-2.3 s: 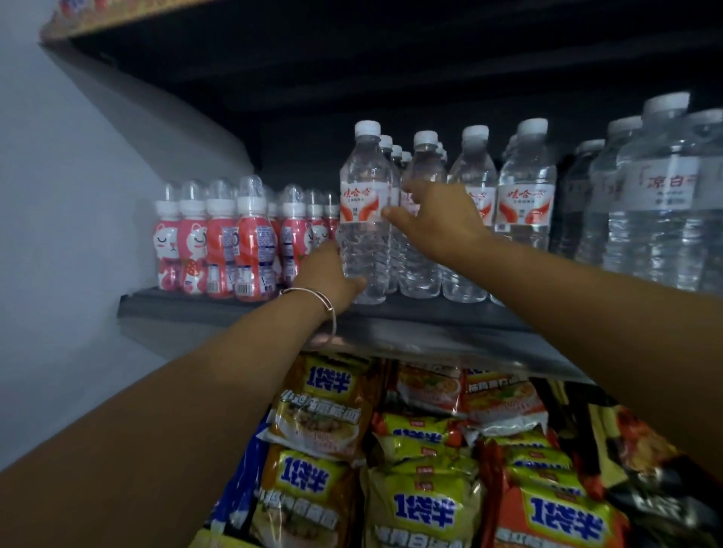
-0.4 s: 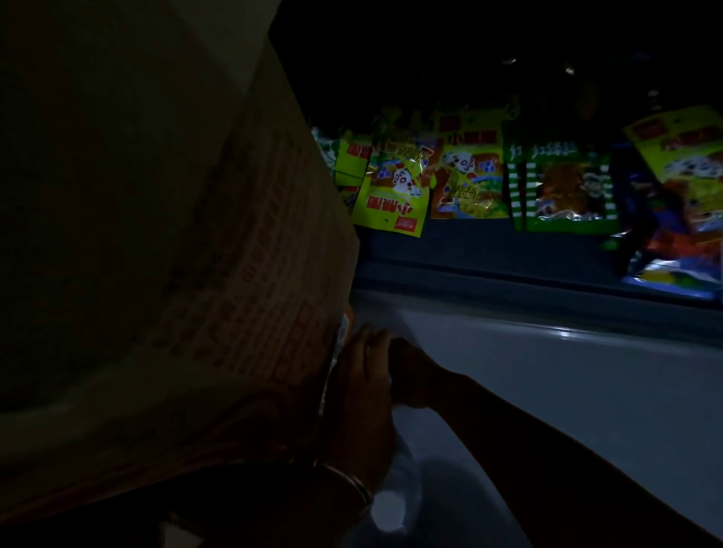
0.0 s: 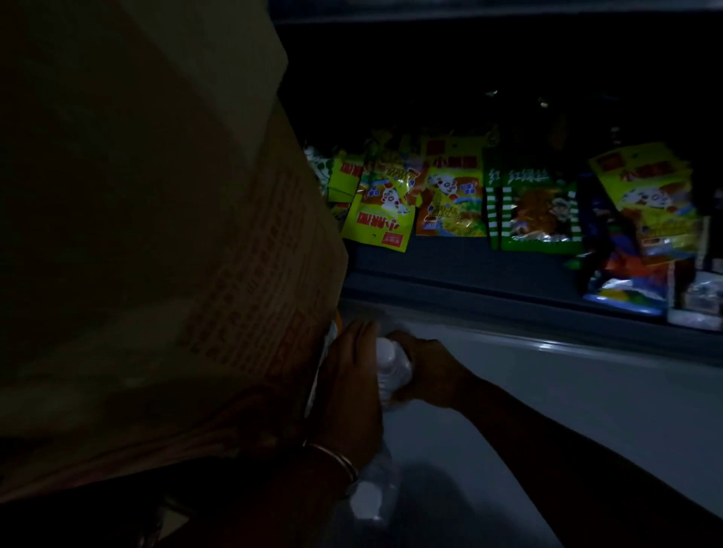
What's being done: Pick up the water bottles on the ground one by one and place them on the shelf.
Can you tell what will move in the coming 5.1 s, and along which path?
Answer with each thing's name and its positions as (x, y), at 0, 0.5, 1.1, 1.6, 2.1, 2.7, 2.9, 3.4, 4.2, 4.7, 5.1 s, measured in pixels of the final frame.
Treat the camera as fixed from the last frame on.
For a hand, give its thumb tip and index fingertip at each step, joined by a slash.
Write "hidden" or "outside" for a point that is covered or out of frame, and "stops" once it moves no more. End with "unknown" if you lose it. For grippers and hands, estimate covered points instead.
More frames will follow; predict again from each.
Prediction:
clear water bottle with red and white label: (391, 367) (522, 238) hidden hidden hidden hidden hidden hidden hidden hidden hidden
clear water bottle with red and white label: (371, 493) (371, 493) hidden hidden hidden hidden hidden hidden hidden (369, 516) (366, 494)
right hand: (384, 397)/(382, 346) outside unknown

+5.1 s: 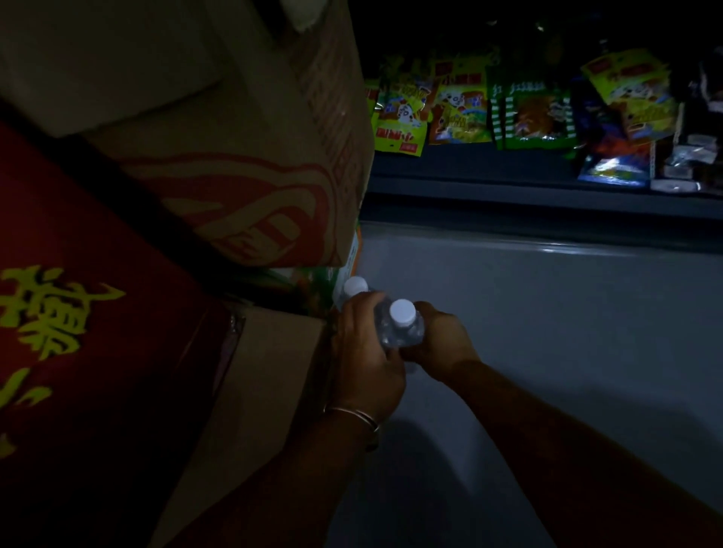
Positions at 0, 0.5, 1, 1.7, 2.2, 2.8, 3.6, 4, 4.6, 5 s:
clear water bottle with red and white label: (400, 324) (540, 152) hidden hidden hidden hidden hidden hidden hidden hidden
clear water bottle with red and white label: (354, 293) (354, 293) (354, 293) (354, 293) (354, 293) (354, 293) (354, 293) (354, 293) (354, 293) (371, 292)
left hand: (395, 339)/(389, 293) (537, 150)/(461, 107) unknown
right hand: (395, 343)/(408, 311) (527, 210)/(511, 148) unknown

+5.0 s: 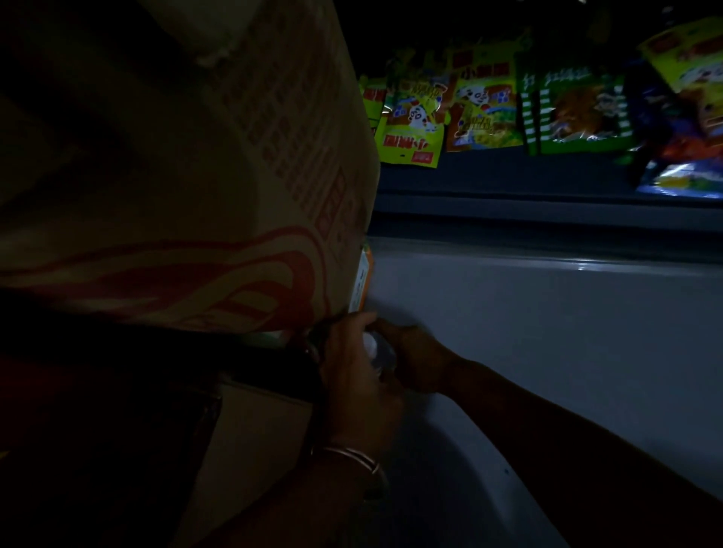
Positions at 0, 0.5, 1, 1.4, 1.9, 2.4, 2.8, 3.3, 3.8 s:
clear water bottle with red and white label: (377, 353) (485, 238) hidden hidden hidden hidden hidden hidden hidden
left hand: (391, 365)/(381, 318) (508, 254)/(489, 149) unknown
right hand: (361, 388)/(359, 326) (455, 325)/(444, 236) unknown

